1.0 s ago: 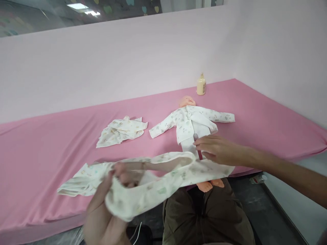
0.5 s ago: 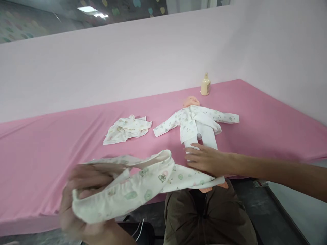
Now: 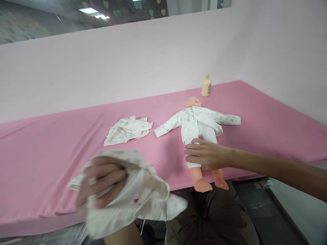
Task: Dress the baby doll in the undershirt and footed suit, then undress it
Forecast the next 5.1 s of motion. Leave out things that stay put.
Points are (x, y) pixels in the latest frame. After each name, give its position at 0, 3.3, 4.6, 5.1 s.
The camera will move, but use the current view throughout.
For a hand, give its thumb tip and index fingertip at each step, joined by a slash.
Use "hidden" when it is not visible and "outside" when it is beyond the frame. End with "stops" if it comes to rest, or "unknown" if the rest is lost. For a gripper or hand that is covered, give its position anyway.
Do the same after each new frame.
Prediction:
white patterned baby pants: hidden (174, 188) (179, 188) (184, 179)
right hand: (198, 162)/(190, 163) (186, 195)/(175, 180) (193, 181)/(189, 176) (195, 168)/(190, 164)

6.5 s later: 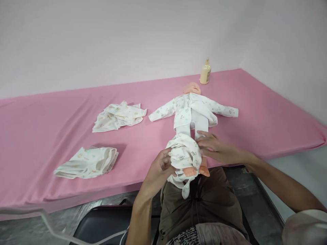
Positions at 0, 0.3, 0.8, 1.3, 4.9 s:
left hand: (179, 163)/(175, 150) (169, 160)/(171, 154) (163, 156)/(163, 157) (165, 163)/(163, 157) unknown
right hand: (201, 151)/(201, 156) (194, 155)/(192, 152) (195, 163)/(202, 167) (189, 135)/(191, 139) (234, 148)/(224, 146)

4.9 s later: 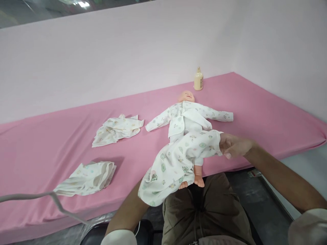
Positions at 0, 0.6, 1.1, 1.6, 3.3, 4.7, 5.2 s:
white patterned baby pants: (176, 163) (178, 165) (180, 167) (195, 154) (192, 185) (201, 188) (204, 185)

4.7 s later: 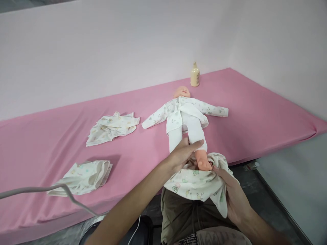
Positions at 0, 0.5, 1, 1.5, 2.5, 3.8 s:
white patterned baby pants: (198, 182) (201, 179) (203, 173) (205, 170) (199, 168) (193, 166)
left hand: (205, 141)/(200, 142) (208, 144)/(204, 145) (216, 195)/(209, 159) (202, 171)/(206, 159) (196, 164)/(203, 162) (190, 156)/(190, 149)
right hand: (212, 166)/(205, 162) (211, 162)/(203, 156) (215, 156)/(199, 154) (200, 166)/(197, 151) (198, 168)/(195, 166) (206, 154)/(203, 153)

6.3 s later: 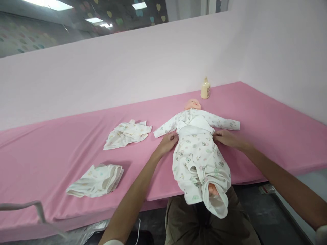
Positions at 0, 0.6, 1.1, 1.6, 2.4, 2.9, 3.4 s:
white patterned baby pants: (200, 165) (201, 167) (201, 166) (201, 167) (200, 158) (199, 160) (200, 161)
left hand: (178, 139)/(181, 139) (176, 135)/(178, 135) (179, 144)/(181, 143) (182, 153)/(183, 150) (173, 133)/(175, 132) unknown

